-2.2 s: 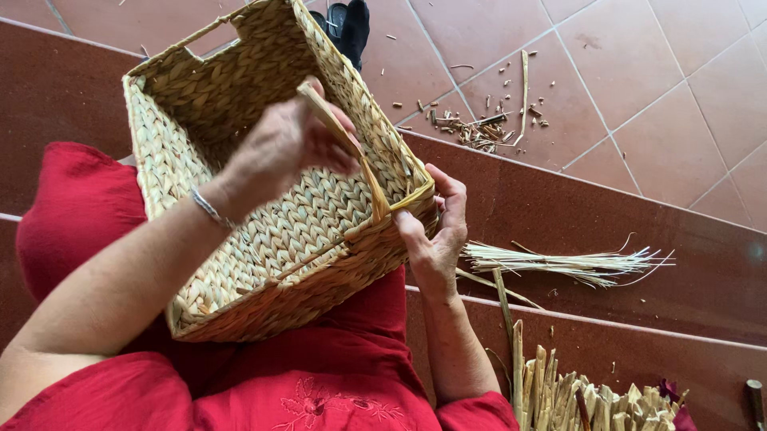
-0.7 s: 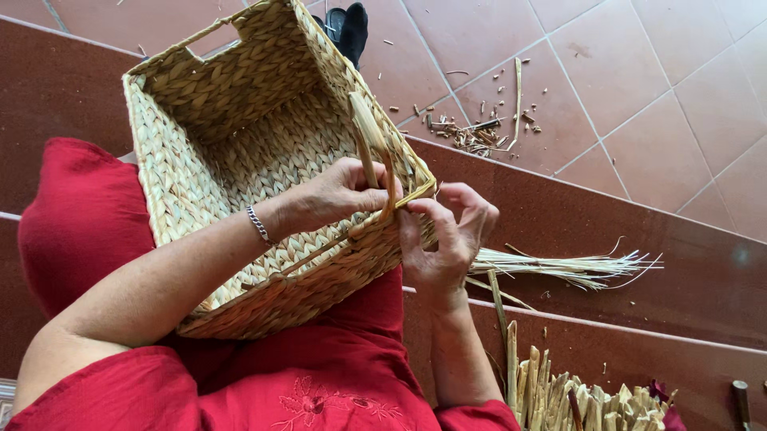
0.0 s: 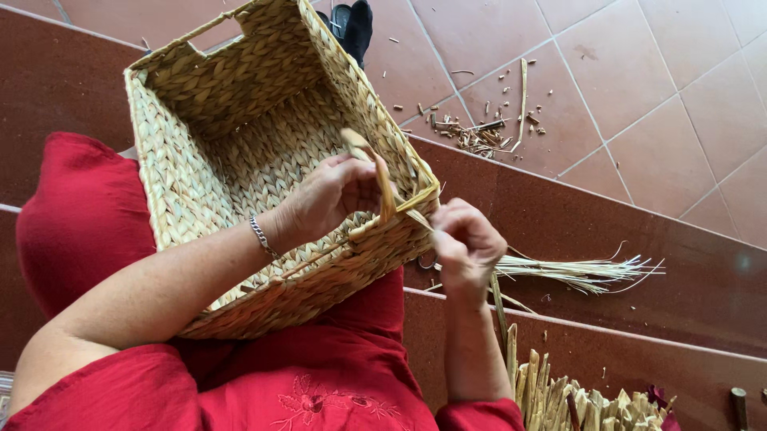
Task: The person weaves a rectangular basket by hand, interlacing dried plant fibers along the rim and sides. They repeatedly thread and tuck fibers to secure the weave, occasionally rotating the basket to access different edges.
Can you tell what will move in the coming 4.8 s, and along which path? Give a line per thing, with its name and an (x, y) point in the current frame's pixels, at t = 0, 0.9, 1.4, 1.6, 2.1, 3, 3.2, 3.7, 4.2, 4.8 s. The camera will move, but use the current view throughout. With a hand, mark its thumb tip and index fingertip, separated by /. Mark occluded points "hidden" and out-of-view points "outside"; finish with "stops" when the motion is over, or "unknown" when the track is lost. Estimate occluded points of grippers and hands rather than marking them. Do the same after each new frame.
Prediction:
rectangular woven basket: (276, 169) (274, 162) (275, 162) (273, 159) (274, 158) (275, 163) (278, 161) (291, 158) (293, 158) (296, 150)
long dried fiber strand: (374, 158) (515, 304) (516, 300) (524, 310) (604, 278) (380, 93) (381, 86) (370, 93) (339, 93) (372, 151)
left hand: (376, 170)/(385, 173) (396, 222)/(390, 202) (403, 227)/(394, 189) (401, 225)/(394, 195) (401, 214)/(389, 212) (403, 175)/(407, 190) (403, 167)/(405, 180) (378, 99)/(368, 48) (327, 52)/(326, 49) (402, 187)/(409, 173)
right hand: (437, 235)/(435, 236) (639, 389)/(624, 393) (426, 237)/(441, 213) (436, 232)/(442, 223) (455, 191)/(463, 189) (439, 199)/(440, 164) (414, 211)/(433, 168) (427, 217)/(439, 179) (433, 215)/(437, 182) (435, 204)/(439, 179)

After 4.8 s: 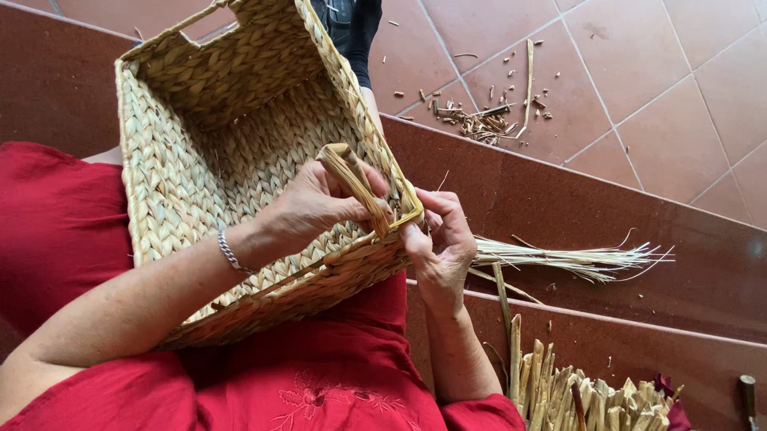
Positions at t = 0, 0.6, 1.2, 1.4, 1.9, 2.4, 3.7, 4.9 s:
long dried fiber strand: (343, 168) (349, 159) (353, 167) (351, 169) (358, 194) (385, 223) (393, 234) (426, 241)
left hand: (374, 205)/(383, 189) (390, 211)/(392, 201) (388, 212)/(395, 206) (388, 215)/(397, 211) (368, 225)/(396, 217) (362, 223)/(399, 219) (390, 220)/(402, 214) (393, 225)/(392, 228)
right hand: (410, 222)/(414, 195) (411, 224)/(427, 197) (407, 229)/(417, 221) (401, 230)/(413, 221) (439, 268)/(442, 270) (484, 281)/(481, 274) (406, 244)/(419, 236) (470, 247)/(472, 253)

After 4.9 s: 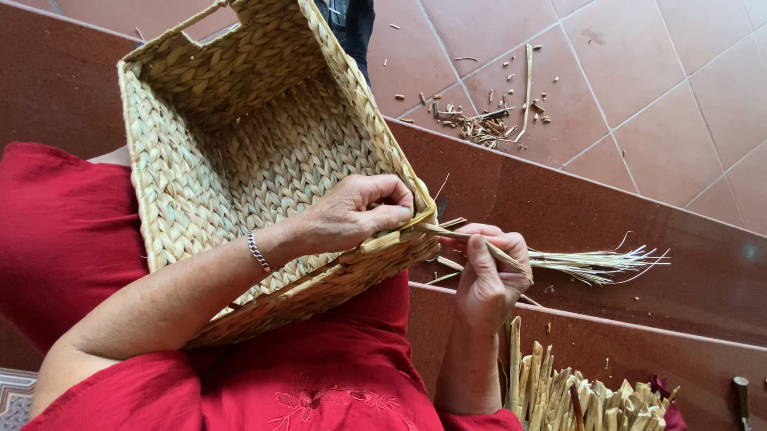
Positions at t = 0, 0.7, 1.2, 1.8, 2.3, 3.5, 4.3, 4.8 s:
long dried fiber strand: (437, 231) (458, 244) (500, 253) (518, 249) (528, 277) (439, 328) (441, 320) (449, 306)
left hand: (406, 215)/(405, 218) (392, 247)/(411, 223) (395, 249)/(394, 224) (403, 235)/(406, 213) (399, 225)/(400, 220) (398, 227)/(406, 218) (411, 201)/(410, 210) (420, 204)/(415, 211)
right hand: (480, 237)/(482, 242) (506, 259)/(513, 261) (559, 273)/(561, 280) (493, 259)/(508, 226) (440, 238)/(447, 230) (414, 233)/(417, 222) stops

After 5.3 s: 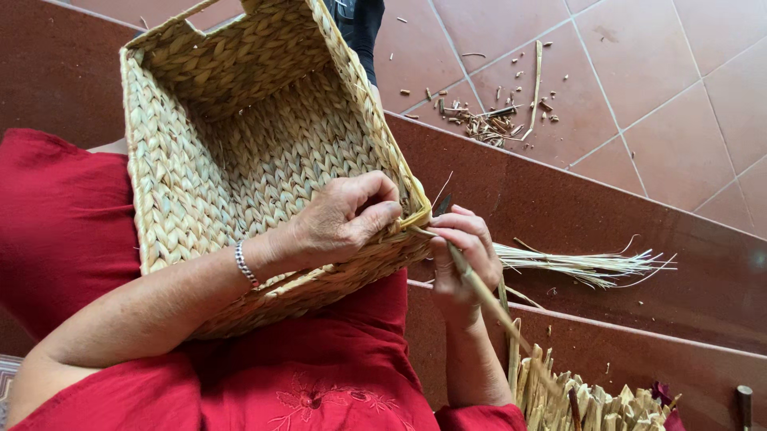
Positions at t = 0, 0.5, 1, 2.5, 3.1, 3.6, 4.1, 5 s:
long dried fiber strand: (494, 305) (501, 303) (528, 289) (361, 122) (353, 188) (347, 190) (360, 193) (359, 207)
left hand: (393, 209)/(391, 209) (408, 210)/(405, 216) (402, 214)/(397, 214) (361, 158)/(369, 99) (370, 188)/(378, 181) (362, 186)/(373, 172) (388, 213)/(386, 201) (390, 217)/(392, 197)
right hand: (428, 236)/(433, 231) (418, 234)/(436, 220) (438, 238)/(443, 235) (419, 221)/(429, 206) (415, 223)/(425, 205) (412, 226)/(420, 208) (412, 227)/(435, 216) (412, 228)/(425, 223)

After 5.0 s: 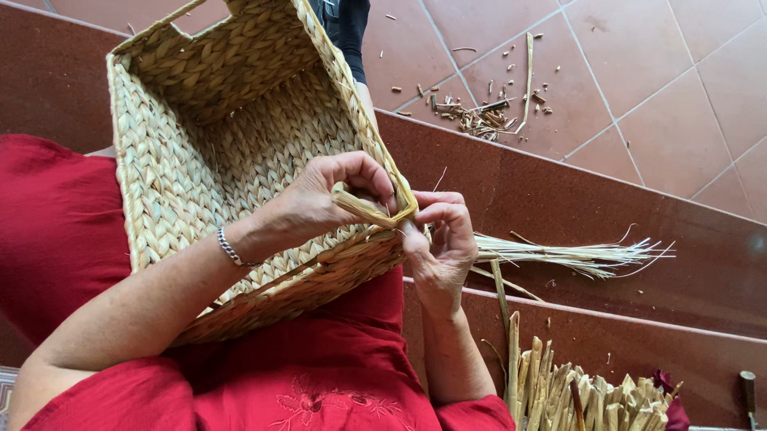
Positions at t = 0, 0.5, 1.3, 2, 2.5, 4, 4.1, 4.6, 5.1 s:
long dried fiber strand: (354, 205) (355, 197) (360, 195) (452, 237) (480, 235) (343, 139) (357, 93) (356, 105) (352, 146)
left hand: (385, 213)/(386, 193) (383, 211)/(383, 182) (386, 207)/(390, 182) (378, 229)/(397, 211) (393, 233)/(389, 216) (389, 181)/(399, 190) (380, 166)/(386, 169) (362, 106)/(333, 19) (336, 116)/(358, 140)
right hand: (408, 224)/(420, 218) (404, 228)/(415, 219) (399, 226)/(412, 219) (533, 271)/(541, 277) (559, 257)/(564, 257) (427, 205)/(419, 186) (420, 211)/(418, 191) (420, 214)/(423, 197) (418, 218)/(435, 194)

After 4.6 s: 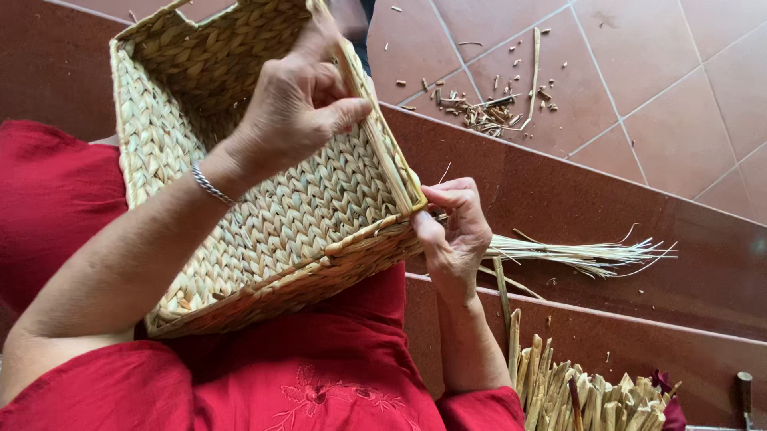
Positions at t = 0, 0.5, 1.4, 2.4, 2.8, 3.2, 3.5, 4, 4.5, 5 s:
rectangular woven basket: (264, 160) (263, 161) (257, 158) (262, 156) (268, 146) (269, 143) (270, 145) (267, 146) (275, 147) (269, 145)
long dried fiber strand: (362, 102) (358, 143) (363, 175) (359, 179) (363, 187) (377, 180) (387, 181) (438, 217) (430, 214) (463, 232)
left hand: (368, 103)/(342, 15) (343, 113)/(363, 137) (389, 203)/(396, 193) (381, 204)/(393, 190) (395, 202)/(407, 195) (402, 198)/(405, 185) (393, 195)/(400, 182) (388, 197)/(397, 189) (393, 221)/(399, 197) (404, 225)/(391, 198)
right hand: (423, 212)/(426, 196) (421, 216)/(438, 192) (410, 217)/(423, 212) (407, 216)/(418, 207) (417, 208)/(423, 197) (422, 206)/(428, 201) (444, 208)/(446, 210) (537, 260)/(536, 268) (457, 233)/(455, 225) (516, 239)/(511, 271)

